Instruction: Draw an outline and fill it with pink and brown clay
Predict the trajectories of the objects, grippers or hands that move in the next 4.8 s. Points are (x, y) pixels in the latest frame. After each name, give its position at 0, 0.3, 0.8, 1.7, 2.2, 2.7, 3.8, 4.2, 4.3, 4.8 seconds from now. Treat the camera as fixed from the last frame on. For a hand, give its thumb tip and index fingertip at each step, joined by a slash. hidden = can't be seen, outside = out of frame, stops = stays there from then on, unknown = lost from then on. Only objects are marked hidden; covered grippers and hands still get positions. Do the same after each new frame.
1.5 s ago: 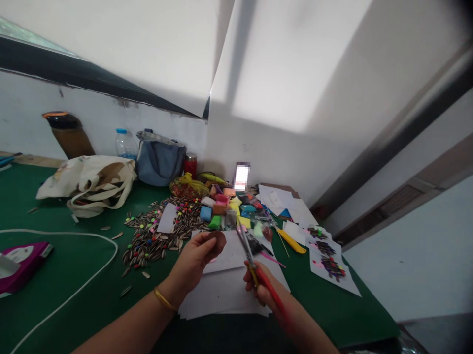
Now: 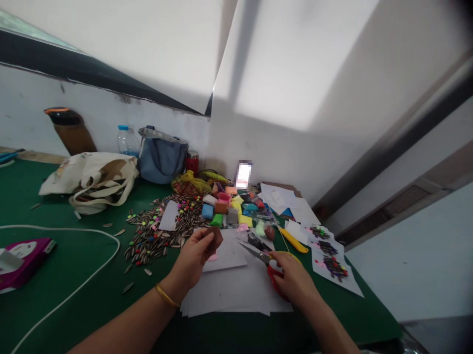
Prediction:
scissors with red and yellow handles: (268, 262) (278, 269) (286, 264) (292, 254) stops
flat piece of brown clay: (215, 238) (216, 239) (219, 240) (212, 235) (220, 241) (223, 244) (222, 253) (227, 244) (228, 245) (225, 250)
left hand: (215, 234)/(215, 233) (216, 235)/(215, 235) (220, 236)/(218, 239) (215, 230)/(212, 226) (222, 239)/(217, 230) (226, 248)/(221, 235) (222, 244)/(221, 247) (217, 237)/(219, 233) (215, 236)/(217, 232) (212, 244)/(217, 240)
right hand: (277, 272)/(268, 253) (291, 280)/(276, 261) (291, 276)/(283, 258) (267, 250)/(262, 244) (225, 238)/(222, 241) (229, 244)/(227, 244) (225, 252)/(222, 249) (231, 244)/(228, 243) (232, 244)/(229, 243) (229, 250)/(226, 248)

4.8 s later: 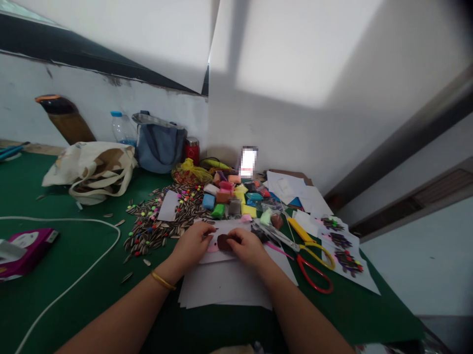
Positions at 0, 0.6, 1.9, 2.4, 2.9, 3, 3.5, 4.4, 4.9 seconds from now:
left hand: (211, 235)/(216, 232) (211, 241)/(217, 237) (221, 237)/(220, 239) (219, 234)/(220, 237) (216, 231)/(220, 230) (217, 233)/(219, 229) (217, 232)/(221, 229) (219, 235)/(221, 237) (221, 238)/(220, 238)

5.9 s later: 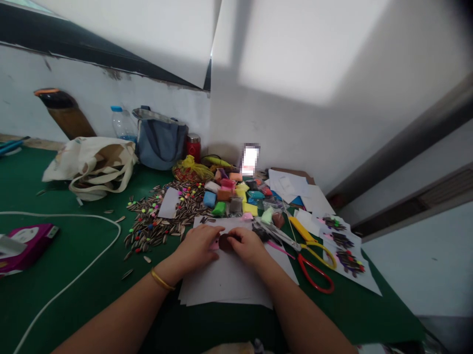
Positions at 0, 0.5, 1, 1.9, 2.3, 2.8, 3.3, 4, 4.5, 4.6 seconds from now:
left hand: (214, 255)/(224, 229) (218, 251)/(221, 236) (223, 246)/(218, 239) (226, 241)/(219, 236) (227, 243)/(220, 236) (226, 244)/(221, 235) (230, 249)/(237, 245) (229, 251)/(239, 245) (225, 254)/(234, 235) (225, 254)/(234, 235)
right hand: (230, 238)/(225, 239) (230, 238)/(226, 237) (230, 238)/(226, 235) (233, 239)/(228, 237) (233, 238)/(229, 235) (235, 235)/(230, 233) (239, 234)/(231, 232) (245, 237)/(238, 234) (242, 255)/(234, 251) (242, 253)/(234, 251)

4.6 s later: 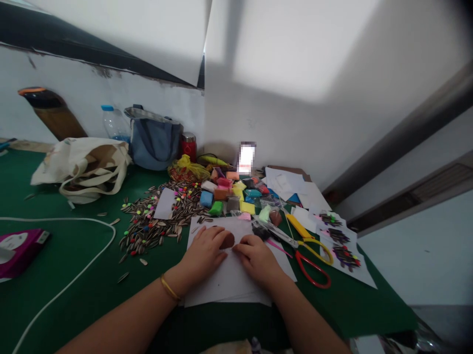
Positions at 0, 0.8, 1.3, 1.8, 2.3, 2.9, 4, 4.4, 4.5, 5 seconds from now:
left hand: (223, 254)/(231, 234) (223, 252)/(232, 247) (221, 252)/(232, 248) (224, 251)/(230, 253) (224, 251)/(229, 253) (223, 251)/(229, 253) (225, 251)/(236, 247) (225, 251)/(236, 247) (225, 251)/(236, 246) (215, 245)/(220, 227)
right hand: (240, 252)/(232, 250) (240, 249)/(232, 248) (240, 248)/(232, 248) (238, 248)/(231, 250) (238, 248)/(230, 251) (238, 248)/(231, 251) (240, 246)/(233, 246) (241, 246)/(233, 244) (241, 247)/(232, 243) (241, 249)/(232, 237)

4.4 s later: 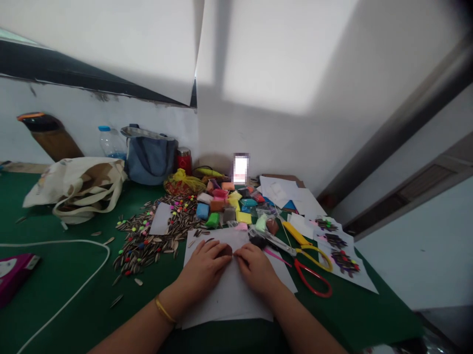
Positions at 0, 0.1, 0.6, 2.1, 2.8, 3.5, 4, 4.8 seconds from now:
left hand: (224, 265)/(234, 260) (224, 265)/(234, 259) (213, 259)/(217, 240) (216, 266)/(217, 238) stops
right hand: (240, 258)/(231, 256) (240, 260)/(230, 255) (240, 262)/(230, 250) (230, 268)/(217, 262) (229, 271)/(215, 262) (228, 267)/(214, 254) (228, 263)/(216, 251) (233, 258)/(221, 247)

